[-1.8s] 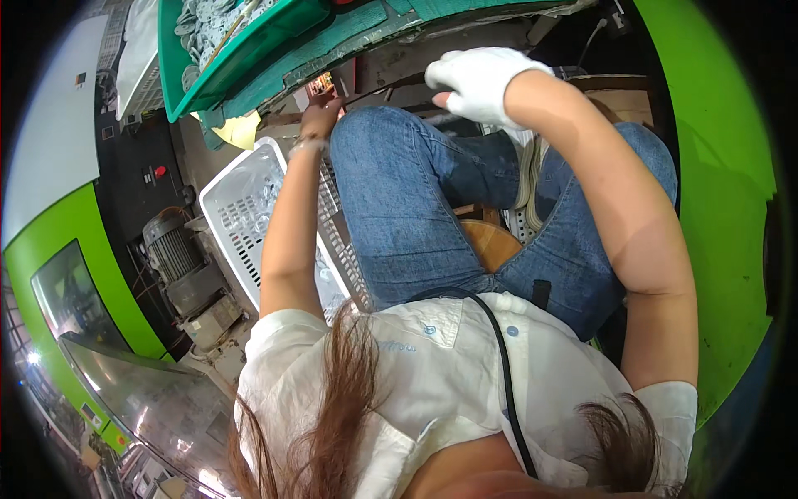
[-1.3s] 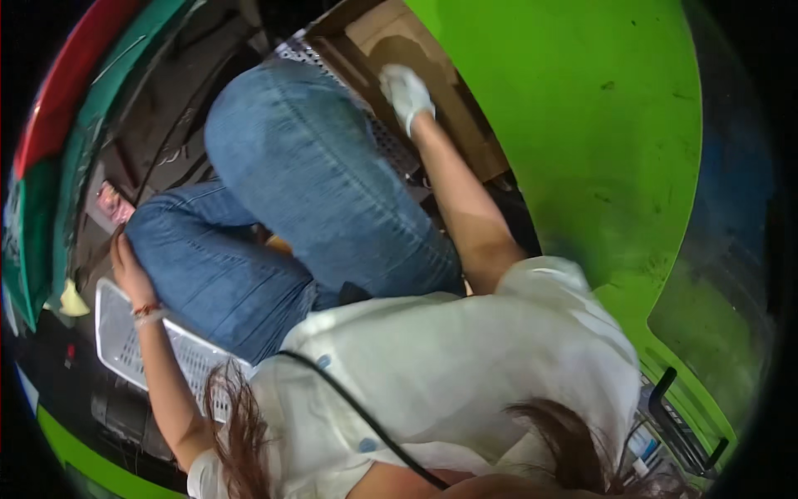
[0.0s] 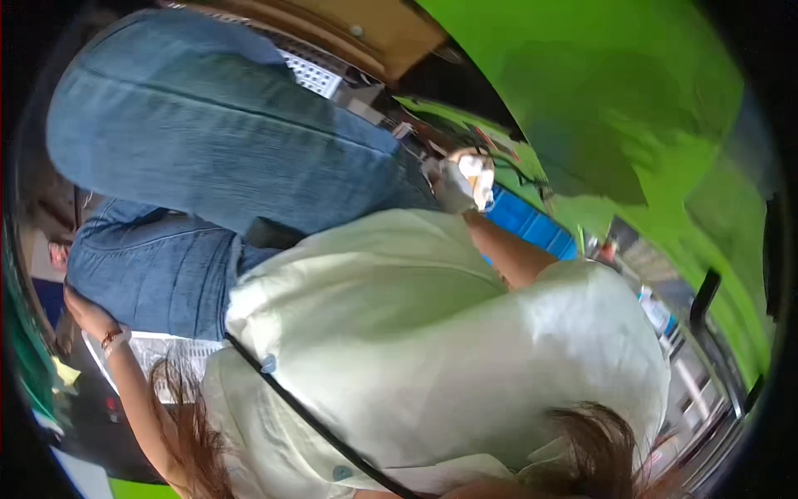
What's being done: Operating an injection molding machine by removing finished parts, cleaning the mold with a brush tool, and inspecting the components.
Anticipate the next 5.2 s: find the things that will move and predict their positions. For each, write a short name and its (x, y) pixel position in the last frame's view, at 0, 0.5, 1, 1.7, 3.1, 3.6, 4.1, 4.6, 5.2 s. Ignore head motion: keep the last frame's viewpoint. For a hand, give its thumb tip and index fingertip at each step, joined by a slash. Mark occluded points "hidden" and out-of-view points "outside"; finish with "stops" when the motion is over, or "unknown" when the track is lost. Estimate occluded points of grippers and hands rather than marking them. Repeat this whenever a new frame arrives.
left hand: (69, 290)/(68, 279) (67, 286)/(67, 275) (82, 293)/(74, 283) (73, 288)/(72, 276) (128, 313)/(127, 313) (151, 326)/(153, 323) unknown
right hand: (433, 177)/(436, 171) (437, 200)/(436, 195) (355, 25)/(358, 28) (346, 21)/(340, 28) (100, 241)/(94, 237) (63, 205)/(62, 188) (70, 225)/(66, 208) (58, 230)/(54, 207) (55, 222)/(56, 207)

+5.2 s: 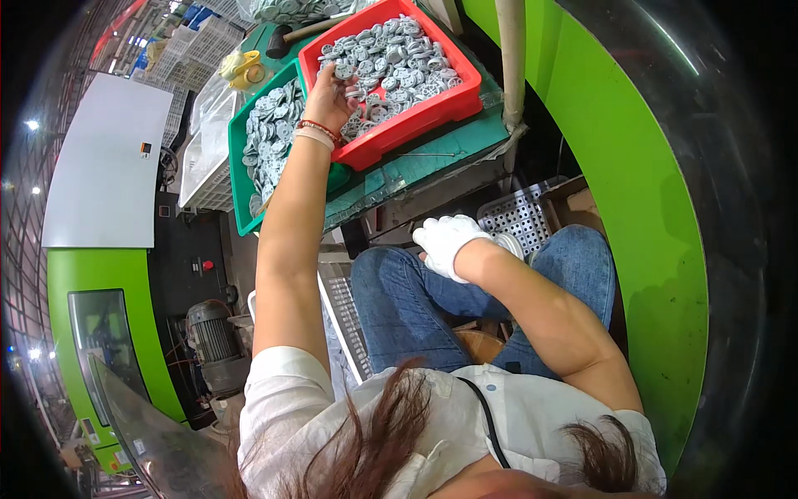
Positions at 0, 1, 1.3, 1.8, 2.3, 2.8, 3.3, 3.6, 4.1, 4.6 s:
left hand: (331, 65)/(351, 68) (388, 112)/(377, 102) (383, 108)/(374, 101) (377, 71)/(381, 78) (397, 90)/(382, 84) (390, 83)/(384, 77) (393, 75)/(381, 67) (392, 84)/(378, 69) (478, 129)/(472, 94) (522, 175)/(521, 144)
right hand: (427, 253)/(428, 244) (429, 253)/(431, 244) (430, 252)/(430, 244) (427, 255)/(432, 242) (432, 254)/(436, 240) (495, 253)/(493, 228) unknown

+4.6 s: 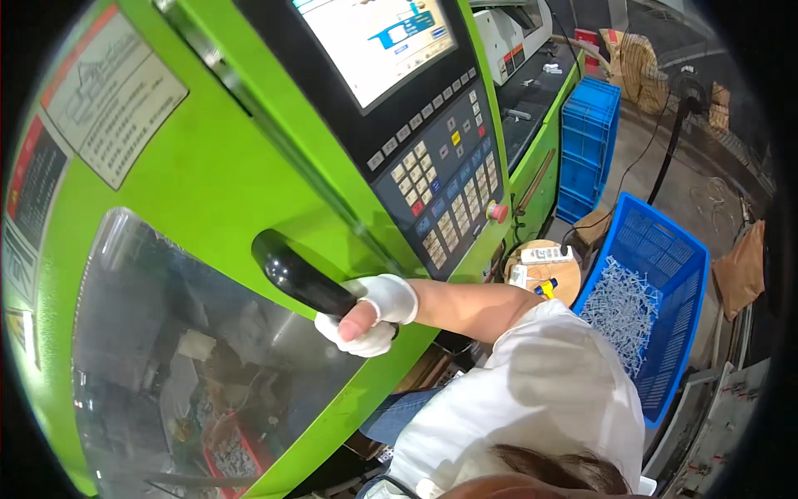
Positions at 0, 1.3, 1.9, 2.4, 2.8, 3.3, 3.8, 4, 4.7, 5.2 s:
green sliding machine door with window and black handle: (187, 337) (200, 390) (179, 455) (180, 487) stops
handful of small grey plastic discs: hidden hidden hidden hidden hidden (400, 461) (389, 465) (393, 483) outside outside
small grey plastic disc insert: hidden hidden hidden hidden hidden hidden hidden (388, 454) (308, 485) outside
left hand: (338, 491)/(321, 494) (356, 498)/outside outside outside (365, 489)/(356, 490) (404, 457)/(394, 456) (392, 461)/(383, 460) (375, 480)/(381, 477) (317, 493)/(319, 486) outside
right hand: (343, 338)/(370, 331) (325, 360)/(353, 356) (223, 485)/(232, 482) outside/(228, 494) (357, 460)/(357, 460) (398, 457)/(398, 457) (387, 453)/(387, 454) (384, 450)/(380, 453) (306, 484)/(305, 478) outside

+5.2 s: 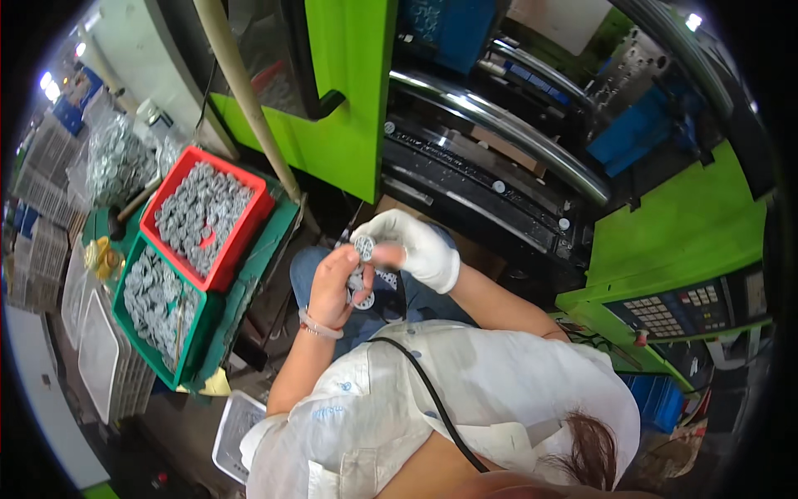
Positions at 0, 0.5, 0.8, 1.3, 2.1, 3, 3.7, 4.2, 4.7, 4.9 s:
handful of small grey plastic discs: (359, 287) (352, 287) (339, 270) (314, 283) (312, 284) (312, 285) (321, 271) stops
small grey plastic disc insert: (364, 247) (361, 244) (464, 147) (535, 85) (526, 36) (523, 18) (528, 14) (516, 5) (508, 1) (505, 0)
left hand: (351, 249)/(368, 261) (345, 250)/(362, 261) (338, 239)/(347, 250) (314, 256)/(317, 269) (311, 258)/(313, 272) (311, 258)/(314, 272) (321, 245)/(322, 259) stops
right hand: (374, 251)/(364, 235) (370, 251)/(360, 229) (470, 160)/(461, 143) (537, 91)/(536, 76) (523, 38)/(527, 31) (518, 19)/(522, 13) (525, 14)/(528, 9) (513, 7)/(516, 0) (503, 5)/outside (501, 4)/outside

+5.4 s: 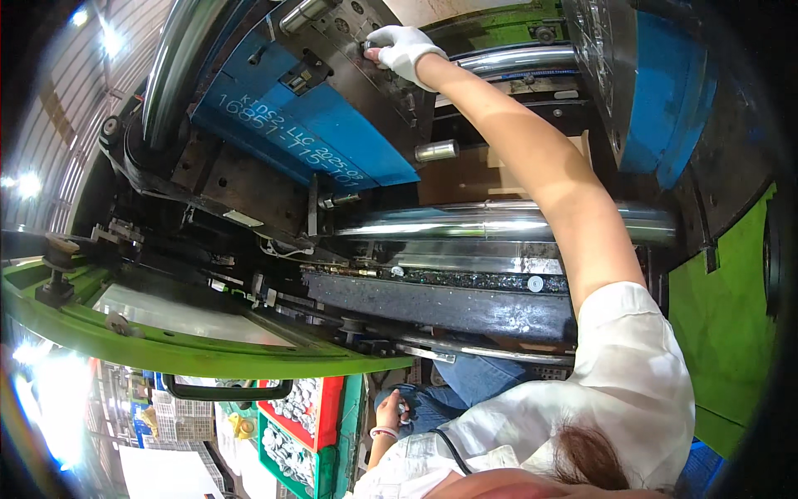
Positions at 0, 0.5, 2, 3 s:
small grey plastic disc insert: hidden hidden (363, 280) (377, 52)
left hand: (396, 390)/(403, 401) (400, 388)/(407, 399) (377, 296)/(365, 298) (399, 335)/(390, 325)
right hand: (367, 55)/(370, 38) (379, 64)/(368, 41) (377, 295)/(359, 263) (376, 57)/(368, 42)

